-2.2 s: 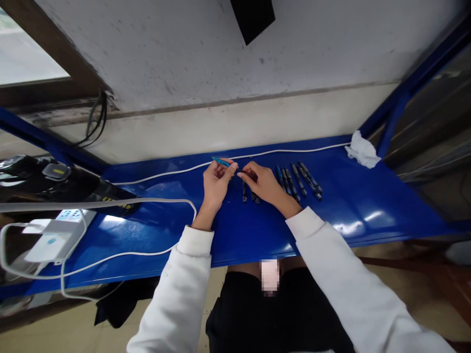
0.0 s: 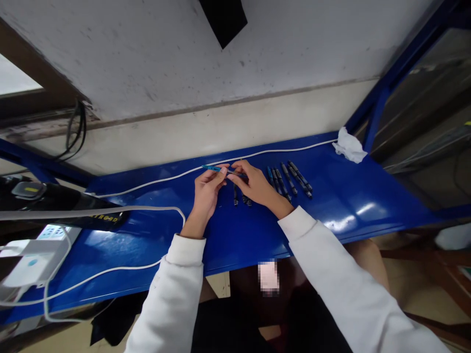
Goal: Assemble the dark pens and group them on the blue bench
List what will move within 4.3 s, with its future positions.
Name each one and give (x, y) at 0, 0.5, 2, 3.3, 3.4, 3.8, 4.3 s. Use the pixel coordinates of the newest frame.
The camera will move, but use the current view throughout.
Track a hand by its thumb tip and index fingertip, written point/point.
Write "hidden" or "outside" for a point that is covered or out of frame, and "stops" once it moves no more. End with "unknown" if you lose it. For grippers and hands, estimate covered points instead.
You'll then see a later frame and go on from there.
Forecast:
blue pen: (219, 170) (218, 170) (215, 169) (290, 159) (302, 162) (329, 167) (335, 165)
dark gray pen: (235, 193) (235, 193) (235, 193) (235, 193) (235, 193) (232, 182) (227, 171)
left hand: (228, 169)/(227, 167) (226, 169)/(225, 166) (222, 167)/(222, 165) (238, 182)/(233, 177) (236, 182)/(233, 176) (233, 185)/(233, 176) (228, 175)/(227, 170)
right hand: (230, 175)/(233, 174) (231, 175)/(233, 182) (229, 170)/(238, 179) (314, 136)/(302, 161) (325, 142)/(314, 163) (359, 148)/(345, 169) (324, 164)/(318, 161)

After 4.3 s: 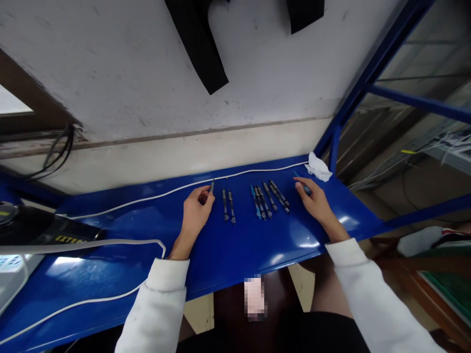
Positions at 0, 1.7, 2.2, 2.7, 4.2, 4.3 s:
blue pen: (303, 184) (279, 191) stops
crumpled white tissue: (318, 168) hidden hidden (324, 219) (306, 172) (306, 172)
left hand: (213, 193)/(212, 188) (211, 189)/(210, 188) (211, 188)/(208, 188) (208, 187)/(204, 186) (212, 179)/(214, 178) (216, 175)/(216, 178)

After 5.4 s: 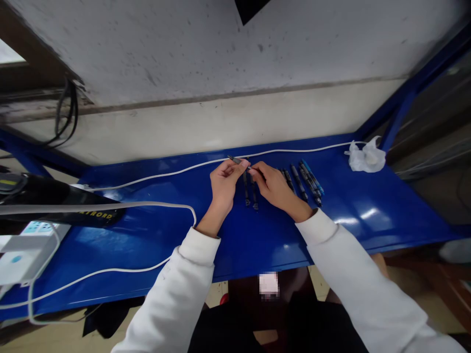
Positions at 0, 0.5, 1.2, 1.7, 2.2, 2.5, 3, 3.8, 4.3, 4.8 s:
dark gray pen: (242, 164) (241, 165) (220, 155) (216, 157) (219, 154) (231, 158) (216, 154) (234, 159) (243, 165) (242, 164)
left hand: (249, 161)/(245, 162) (250, 161)/(246, 166) (223, 151)/(223, 160) (209, 149)/(212, 155) (221, 151)/(222, 156) (234, 155)/(233, 153) (204, 149)/(205, 151) (240, 158)/(239, 154) (250, 164)/(248, 159) (250, 164)/(248, 159)
right hand: (250, 172)/(251, 176) (251, 170)/(250, 177) (251, 171)/(247, 171) (251, 170)/(249, 172) (251, 171)/(248, 172) (250, 170)/(248, 171) (258, 163)/(260, 166) (248, 172)/(250, 170) (249, 173)/(255, 176) (250, 172)/(251, 173)

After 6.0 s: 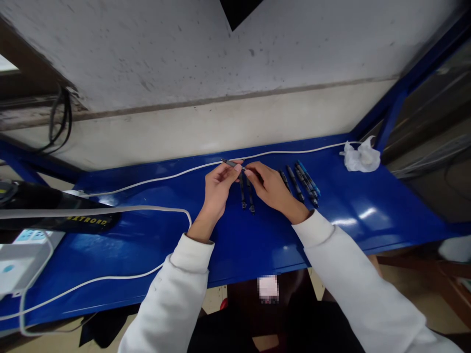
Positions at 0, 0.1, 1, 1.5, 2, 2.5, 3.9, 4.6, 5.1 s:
dark gray pen: (237, 166) (237, 166) (235, 166) (233, 166) (235, 166) (235, 164) (298, 167) (299, 166) (334, 161)
left hand: (244, 166)/(243, 163) (243, 166)/(243, 162) (240, 165)/(240, 162) (238, 164)/(239, 163) (241, 165)/(241, 166) (241, 165)/(244, 165) (243, 180)/(242, 178) (242, 183)/(241, 174) (239, 178)/(239, 171)
right hand: (245, 173)/(246, 174) (244, 174)/(247, 174) (245, 174)/(247, 175) (244, 174)/(246, 182) (248, 167)/(248, 185) (253, 163)/(251, 176) (324, 143)/(310, 168) (323, 138)/(310, 167) (361, 149)/(337, 157)

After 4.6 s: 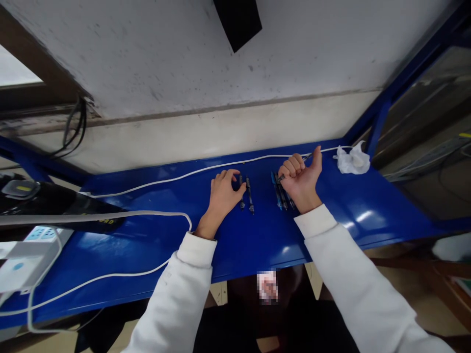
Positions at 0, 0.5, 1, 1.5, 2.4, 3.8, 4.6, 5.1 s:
dark gray pen: (294, 168) (326, 163) (313, 183) (311, 189) (309, 181) stops
dark gray pen: (241, 193) (237, 188) (235, 172) (238, 175) (223, 161) (227, 166) stops
left hand: (242, 184)/(241, 176) (240, 180)/(240, 173) (234, 165)/(235, 162) (236, 167)/(236, 163) (227, 164)/(223, 163) (224, 159)/(225, 162) (227, 161)/(224, 169) (230, 162)/(225, 171)
right hand: (316, 142)/(305, 169) (349, 152)/(329, 160) (303, 184)/(301, 175) (297, 191)/(296, 177) (235, 171)/(233, 170) (234, 175)/(232, 179) (236, 173)/(238, 179) (237, 173)/(237, 172)

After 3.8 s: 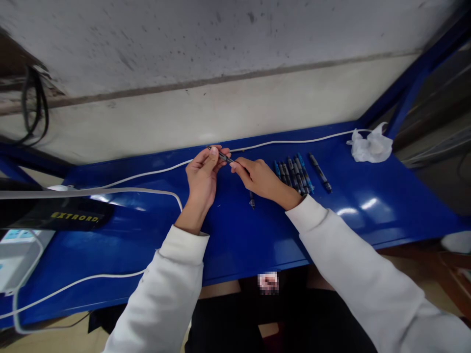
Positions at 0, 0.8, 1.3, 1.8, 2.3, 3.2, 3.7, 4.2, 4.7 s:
left hand: (218, 146)/(221, 150) (222, 149)/(219, 159) (226, 150)/(221, 161) (232, 154)/(226, 159) (234, 155)/(228, 156) (234, 155)/(229, 159) (233, 155)/(229, 156) (233, 153)/(226, 162) (231, 151)/(222, 165)
right hand: (231, 165)/(230, 170) (234, 162)/(237, 169) (235, 163)/(235, 162) (240, 161)/(232, 161) (237, 160)/(232, 164) stops

